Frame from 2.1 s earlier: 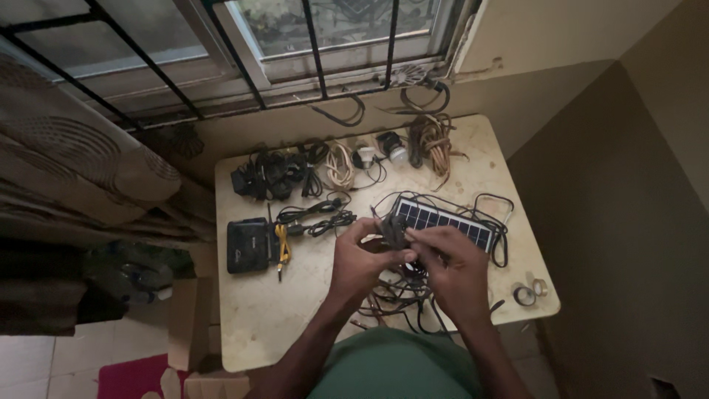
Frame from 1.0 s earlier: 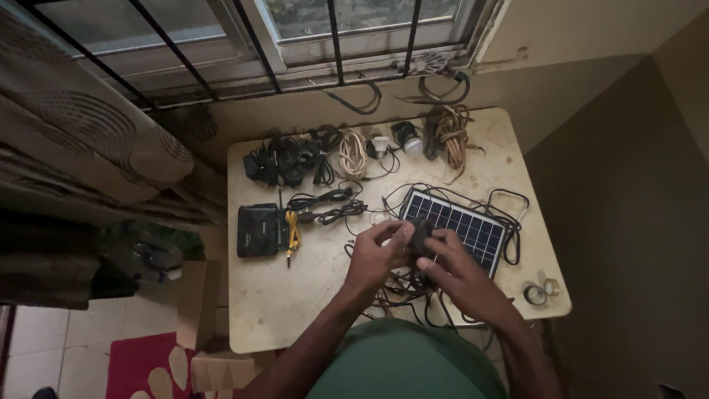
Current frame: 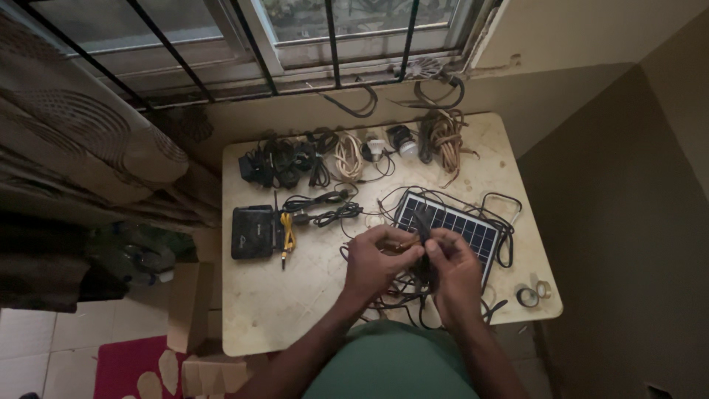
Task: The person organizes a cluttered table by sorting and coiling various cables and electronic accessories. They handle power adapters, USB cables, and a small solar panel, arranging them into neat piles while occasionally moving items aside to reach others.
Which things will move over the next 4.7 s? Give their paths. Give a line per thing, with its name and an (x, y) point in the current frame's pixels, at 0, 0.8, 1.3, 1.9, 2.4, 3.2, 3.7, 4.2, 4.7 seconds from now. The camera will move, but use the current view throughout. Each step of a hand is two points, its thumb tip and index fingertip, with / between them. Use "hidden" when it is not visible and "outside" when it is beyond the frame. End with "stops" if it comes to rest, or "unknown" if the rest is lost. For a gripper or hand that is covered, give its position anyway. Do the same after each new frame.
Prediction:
coiled black cable bundle with colored plugs: (422, 244) (423, 252) (425, 247) (331, 232) (307, 223) (332, 186) (337, 186) (326, 196) (326, 196)
long tangled black cable with clamp: (408, 295) (408, 295) (408, 295) (408, 295) (408, 295) (408, 295) (408, 295) (408, 295) (420, 265)
left hand: (419, 250)/(411, 239) (414, 251)/(406, 245) (420, 260)/(408, 236) (342, 250)/(317, 234) (320, 238)/(295, 226) (319, 198)/(324, 176) (328, 198)/(334, 193) (335, 210)/(339, 197) (371, 269)/(369, 257)
right hand: (432, 243)/(430, 233) (417, 244)/(417, 243) (421, 236)/(420, 236) (359, 223)/(371, 209) (362, 232)/(363, 214) (481, 262)/(475, 255) (500, 277)/(495, 263) (499, 261)/(493, 257) (532, 259)/(527, 255)

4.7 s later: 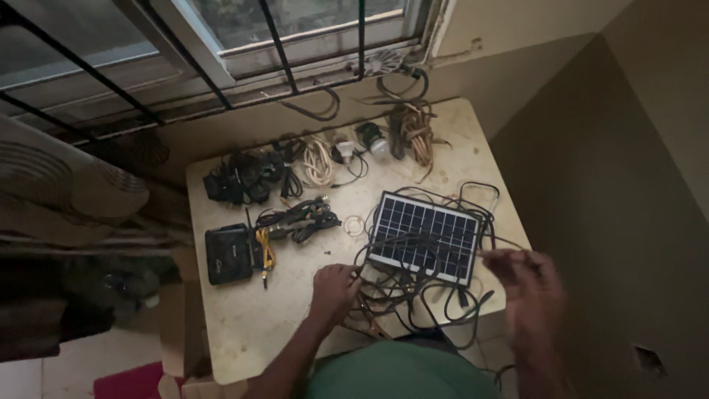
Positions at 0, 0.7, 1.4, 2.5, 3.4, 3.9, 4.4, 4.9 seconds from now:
long tangled black cable with clamp: (399, 290) (396, 288) (402, 286) (403, 300) (354, 263) (337, 260) (356, 273) (430, 270)
left hand: (359, 283)/(356, 270) (358, 289)/(355, 266) (373, 289)/(378, 274) (418, 278)/(405, 288) (282, 230)/(292, 247) (147, 242)/(180, 245) (227, 238)/(234, 266) (310, 281)/(319, 286)
right hand: (518, 261)/(513, 257) (482, 245)/(494, 225) (430, 266)/(429, 256) (413, 294)/(411, 278) (399, 309)/(397, 297) (422, 282)/(425, 277) (499, 202)/(470, 205) (597, 136)/(559, 140)

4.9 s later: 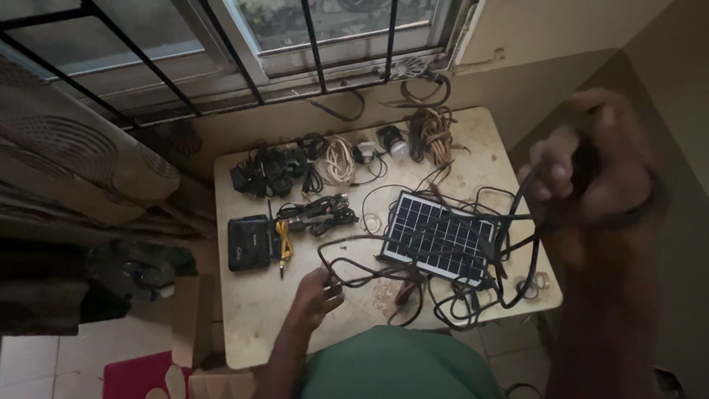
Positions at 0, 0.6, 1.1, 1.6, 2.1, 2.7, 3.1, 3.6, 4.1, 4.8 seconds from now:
long tangled black cable with clamp: (443, 266) (442, 269) (436, 265) (420, 257) (407, 259) (404, 275) (400, 274) (407, 278) (410, 274) (421, 278)
left hand: (325, 268)/(334, 274) (341, 269)/(337, 268) (407, 247)/(411, 228) (394, 253)/(407, 239) (381, 246)/(377, 237) (400, 262)/(382, 216) (355, 228)/(376, 238) (348, 226)/(371, 244) (387, 249)/(401, 247) (379, 257)/(378, 255)
right hand: (617, 118)/(581, 122) (606, 144)/(576, 137) (447, 166)/(436, 165) (434, 232)/(426, 214) (431, 242)/(428, 228) (412, 263)/(407, 263) (421, 274)/(415, 272) (461, 248)/(451, 256) (440, 235)/(431, 241) (551, 246)/(538, 260)

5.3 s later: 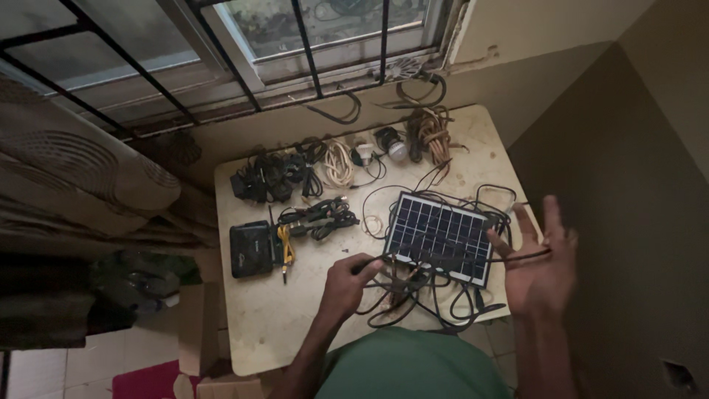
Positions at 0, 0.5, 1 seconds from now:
left hand: (380, 264)/(379, 265) (390, 260)/(384, 272) (393, 244)/(388, 272)
right hand: (559, 231)/(556, 220) (529, 227)/(516, 206) (441, 275)/(455, 276)

